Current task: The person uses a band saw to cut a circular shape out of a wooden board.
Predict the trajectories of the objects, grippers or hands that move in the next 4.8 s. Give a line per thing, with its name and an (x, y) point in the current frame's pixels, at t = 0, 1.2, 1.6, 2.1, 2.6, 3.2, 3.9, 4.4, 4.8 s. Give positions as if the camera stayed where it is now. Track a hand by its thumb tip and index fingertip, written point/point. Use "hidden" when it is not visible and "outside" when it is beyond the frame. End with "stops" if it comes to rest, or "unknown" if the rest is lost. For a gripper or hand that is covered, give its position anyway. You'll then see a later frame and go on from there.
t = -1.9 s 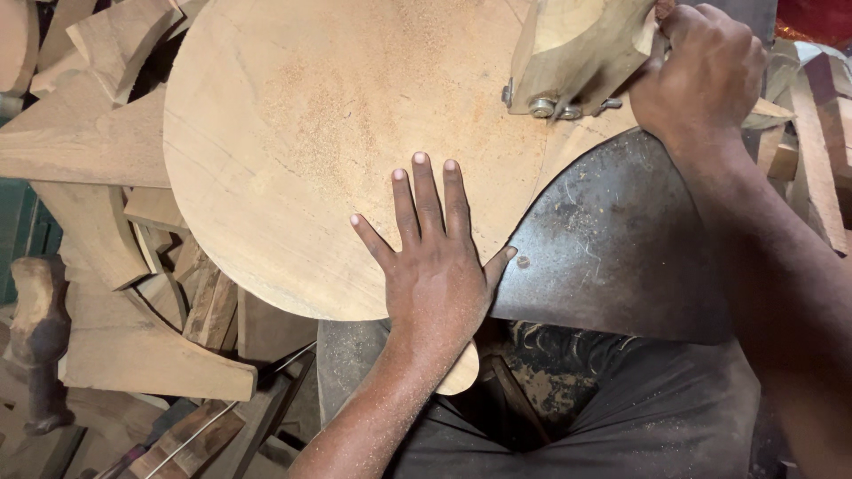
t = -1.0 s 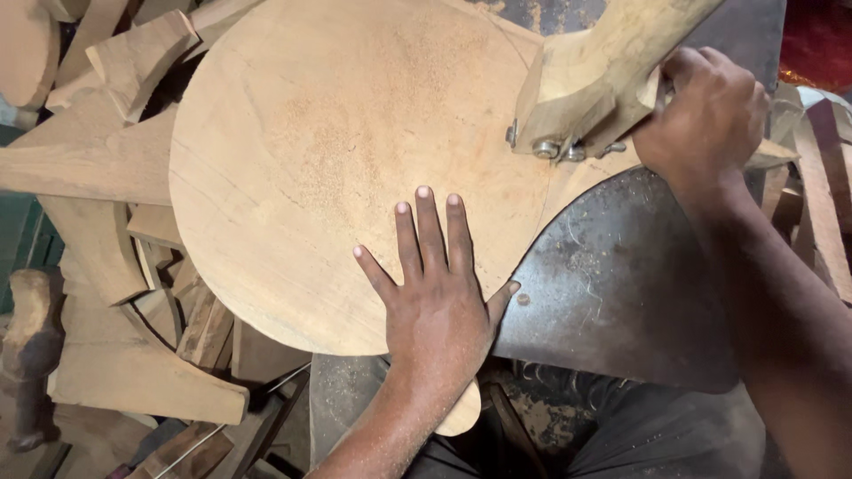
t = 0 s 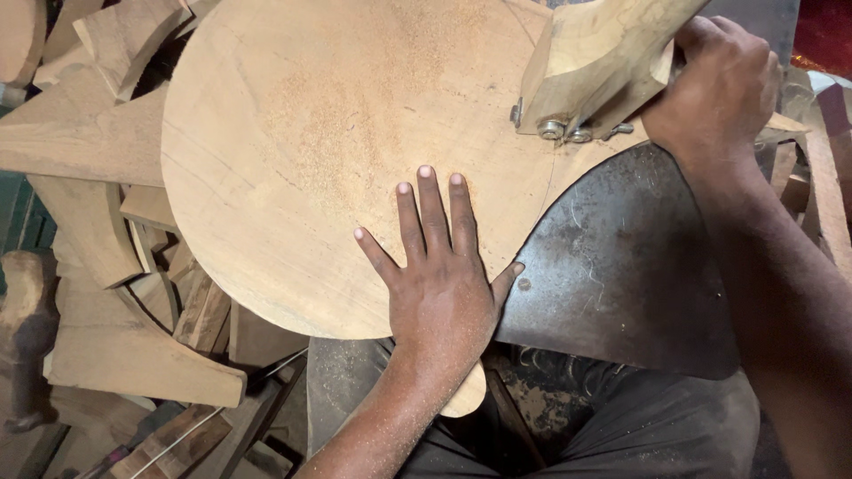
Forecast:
curved triangular wooden offcut: (628, 133) (633, 121) (646, 111) (645, 112) (645, 112) (783, 98) (783, 96) (787, 87) (785, 85)
left hand: (519, 271)/(449, 183) (520, 266)/(450, 179) (523, 261)/(453, 175) (523, 259)/(452, 172) (525, 258)/(452, 171) (523, 255)/(453, 170) (526, 258)/(453, 172) (529, 254)/(455, 169) (531, 249)/(456, 166)
right hand: (622, 71)/(662, 36) (623, 66)/(672, 44) (659, 67)/(732, 27) (654, 60)/outside (655, 65)/(741, 6) (637, 49)/(699, 16) (642, 26)/(670, 29) (642, 29)/(673, 29) (656, 30)/(681, 25)

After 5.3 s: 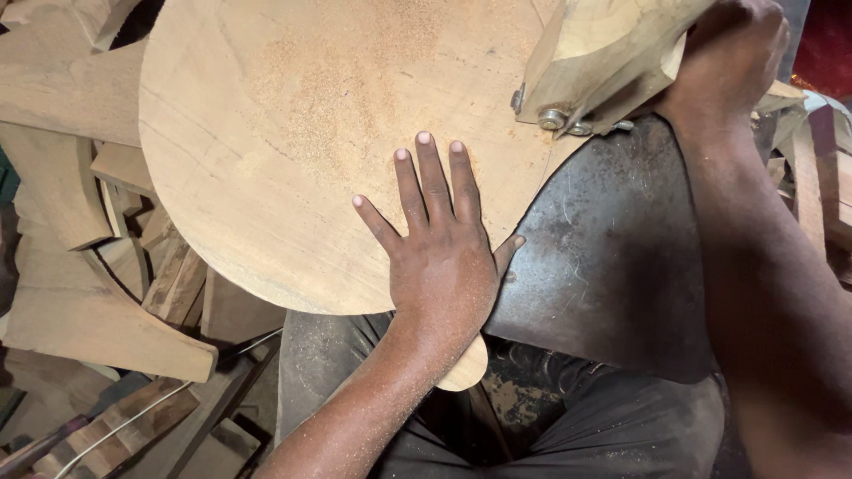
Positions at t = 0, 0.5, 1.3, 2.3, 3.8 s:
curved triangular wooden offcut: (781, 96) (778, 89) (777, 83) (775, 74) (754, 54)
left hand: (520, 242)/(449, 151) (519, 240)/(449, 149) (520, 236)/(448, 148) (523, 233)/(449, 146) (520, 215)/(454, 138)
right hand: (675, 33)/(722, 12) (725, 18)/outside (719, 9)/outside outside/(694, 6) outside

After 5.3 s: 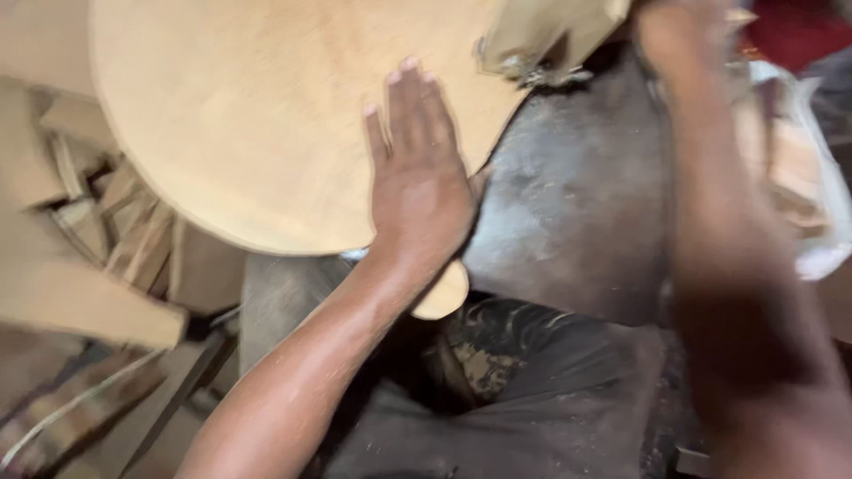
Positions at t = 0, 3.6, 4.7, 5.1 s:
round wooden board with handle: (300, 90) (327, 62) (309, 47) (318, 48)
curved triangular wooden offcut: hidden (641, 52) (782, 210) (802, 220)
left hand: (490, 168)/(424, 82) (496, 152)/(434, 73) (486, 138)/(418, 60) (486, 133)/(425, 44)
right hand: (646, 29)/(649, 26) (722, 0)/(734, 14) (759, 262)/(795, 246) (484, 162)/(475, 152)

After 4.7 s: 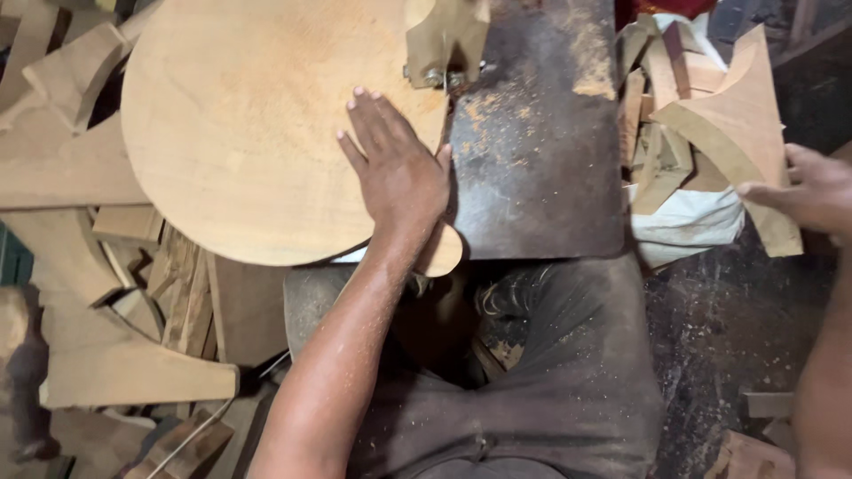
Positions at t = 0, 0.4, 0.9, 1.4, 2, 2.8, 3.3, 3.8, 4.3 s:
round wooden board with handle: (282, 112) (290, 111) (297, 106) (300, 107) (304, 115) (300, 124) (297, 130) (297, 134) (297, 138)
curved triangular wooden offcut: (735, 130) (705, 132) stops
left hand: (446, 142)/(371, 97) (446, 139)/(373, 83) (415, 153)/(389, 84) (174, 132)/(159, 148) (199, 171)/(207, 153) (195, 174)/(202, 152) (192, 181)/(200, 163) (191, 184)/(200, 163) (189, 188)/(199, 168)
right hand: (734, 182)/(763, 159) (445, 160)/(435, 154) (399, 250)/(426, 172) (431, 243)/(397, 167) (402, 264)/(397, 170) (411, 235)/(393, 170) stops

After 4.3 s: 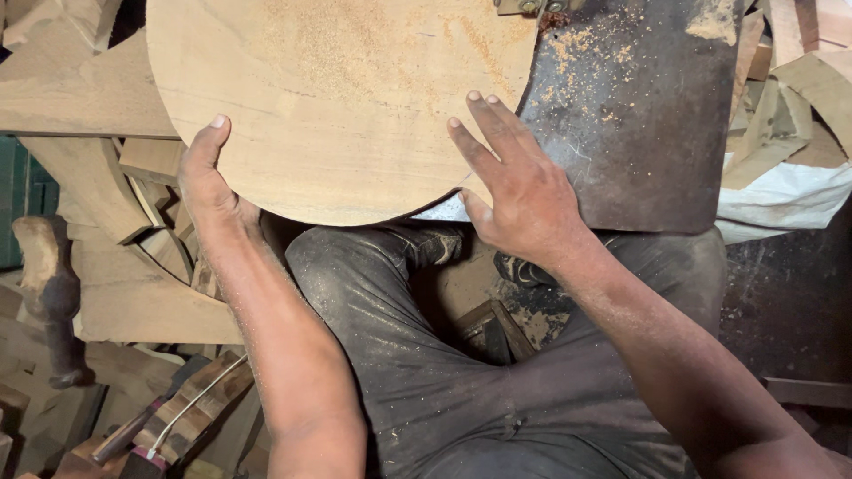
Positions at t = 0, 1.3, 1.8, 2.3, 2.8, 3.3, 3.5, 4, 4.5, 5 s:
round wooden board with handle: (341, 73) (342, 83) (345, 83) (343, 80) (338, 80) (324, 124) (324, 113) (425, 189) (618, 205) (613, 254)
left hand: (220, 123)/(229, 102) (226, 134)/(235, 112) (223, 139)/(234, 121) (225, 140)/(232, 118) (221, 140)/(231, 120) (232, 221)/(229, 194) (208, 193)/(224, 173) (335, 281)/(364, 281) (462, 261)/(458, 273) (361, 80)/(369, 96)
right hand: (465, 196)/(451, 122) (472, 191)/(456, 121) (475, 199)/(456, 133) (480, 190)/(457, 127) (484, 182)/(459, 125) (473, 230)/(475, 162) (471, 215)/(500, 153) (592, 244)/(605, 198) (721, 347)/(736, 314) (723, 384)/(713, 336)

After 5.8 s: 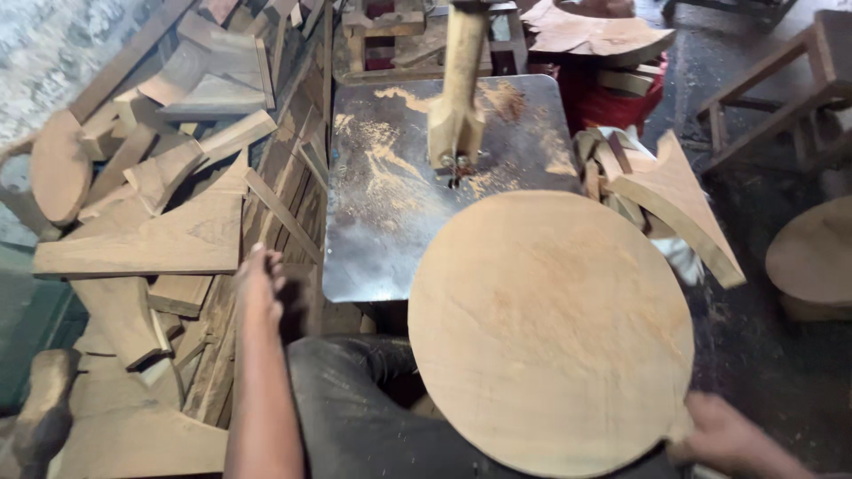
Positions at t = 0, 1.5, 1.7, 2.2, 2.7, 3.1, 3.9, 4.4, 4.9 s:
round wooden board with handle: (551, 333) (616, 294) (720, 343) outside outside (844, 369) (811, 256) (830, 243) outside
left hand: (257, 240)/(272, 248) (479, 311)/(469, 304) (550, 340)/(541, 335) (618, 403)/(593, 384) (546, 421)/(515, 420) (620, 358)/(585, 371) (731, 256)/(716, 273) (733, 383)/(719, 400) (714, 304)/(701, 323)
right hand: (676, 449)/(675, 409) (832, 393)/(822, 353) outside outside outside outside outside outside outside

